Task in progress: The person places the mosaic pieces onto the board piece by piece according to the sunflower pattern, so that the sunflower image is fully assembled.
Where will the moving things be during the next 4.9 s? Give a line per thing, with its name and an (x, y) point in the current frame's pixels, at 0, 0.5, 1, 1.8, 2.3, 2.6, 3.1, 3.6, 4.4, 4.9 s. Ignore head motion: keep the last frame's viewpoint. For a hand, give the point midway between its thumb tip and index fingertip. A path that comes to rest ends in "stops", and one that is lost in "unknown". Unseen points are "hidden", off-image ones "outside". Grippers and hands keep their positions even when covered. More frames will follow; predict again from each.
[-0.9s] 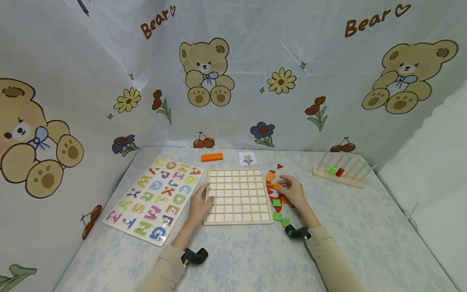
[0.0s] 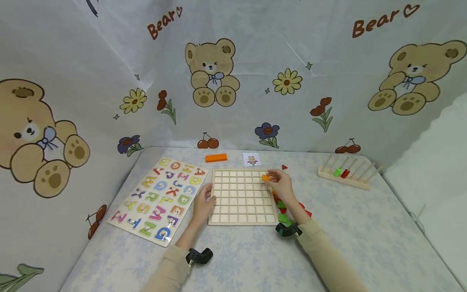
orange square tile: (265, 178) (244, 178) stops
red triangle tile: (285, 167) (285, 167) (285, 167) (285, 167) (285, 167) (284, 167) (284, 167) (281, 166) (263, 169) (250, 177)
right hand: (269, 177) (248, 176) (245, 177) (260, 175) (284, 168) (287, 167) (288, 166) (284, 164) (267, 167) (252, 175)

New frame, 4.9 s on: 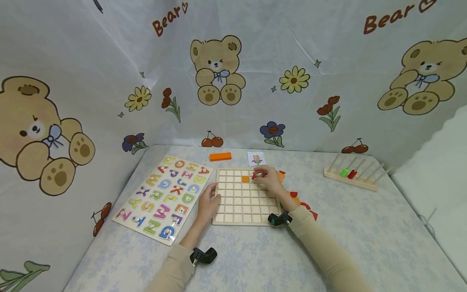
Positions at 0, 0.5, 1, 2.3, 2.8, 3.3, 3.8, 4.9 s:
red triangle tile: (282, 172) (282, 172) hidden (286, 174) (272, 174) (241, 177) (237, 179) (238, 179)
right hand: (257, 175) (256, 177) (266, 172) (290, 172) (275, 172) (244, 177) (240, 177) (279, 172)

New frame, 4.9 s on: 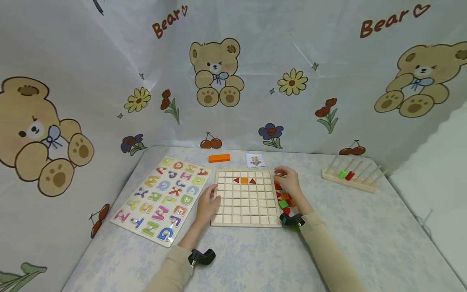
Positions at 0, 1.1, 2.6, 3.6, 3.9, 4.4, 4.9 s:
orange round tile: hidden (277, 180) (244, 184) stops
right hand: (277, 173) (281, 178) (246, 184) (259, 177) (272, 173) (281, 175) (282, 177)

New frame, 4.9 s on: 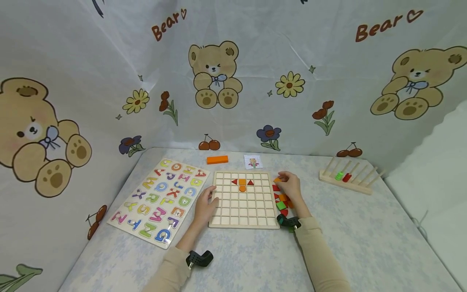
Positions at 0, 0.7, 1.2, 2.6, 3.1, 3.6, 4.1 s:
orange square tile: (277, 181) (260, 182) (252, 188) stops
orange square tile: (292, 204) (292, 204) (292, 204) (292, 204) (292, 205) (290, 198) (261, 190)
right hand: (280, 178) (263, 180) (254, 185) (287, 190) (295, 204) (294, 197) (264, 189)

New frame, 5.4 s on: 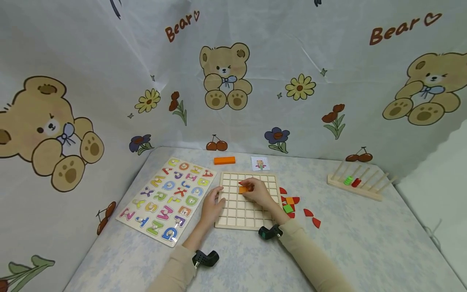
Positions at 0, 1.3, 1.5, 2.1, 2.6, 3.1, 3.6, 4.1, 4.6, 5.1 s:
orange square tile: (290, 200) (290, 200) (290, 200) (290, 200) (291, 198) (277, 193) (254, 194) (250, 198) stops
right hand: (244, 189) (265, 182) (275, 185) (296, 197) (295, 198) (281, 193) (257, 194) (253, 196) (256, 193) (282, 193)

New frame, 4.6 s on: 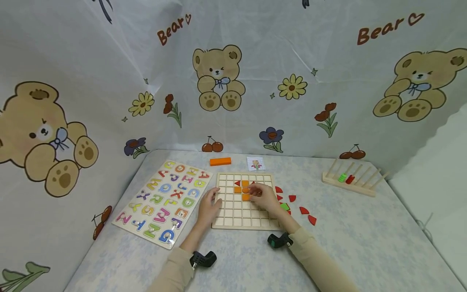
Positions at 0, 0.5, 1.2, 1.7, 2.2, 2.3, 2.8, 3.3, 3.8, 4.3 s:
red triangle tile: (279, 198) (280, 197) (282, 195) (272, 196) (255, 196) stops
right hand: (252, 193) (278, 191) (283, 195) (273, 194) (256, 195) (255, 195) (253, 195) (256, 194) (289, 197) (308, 209)

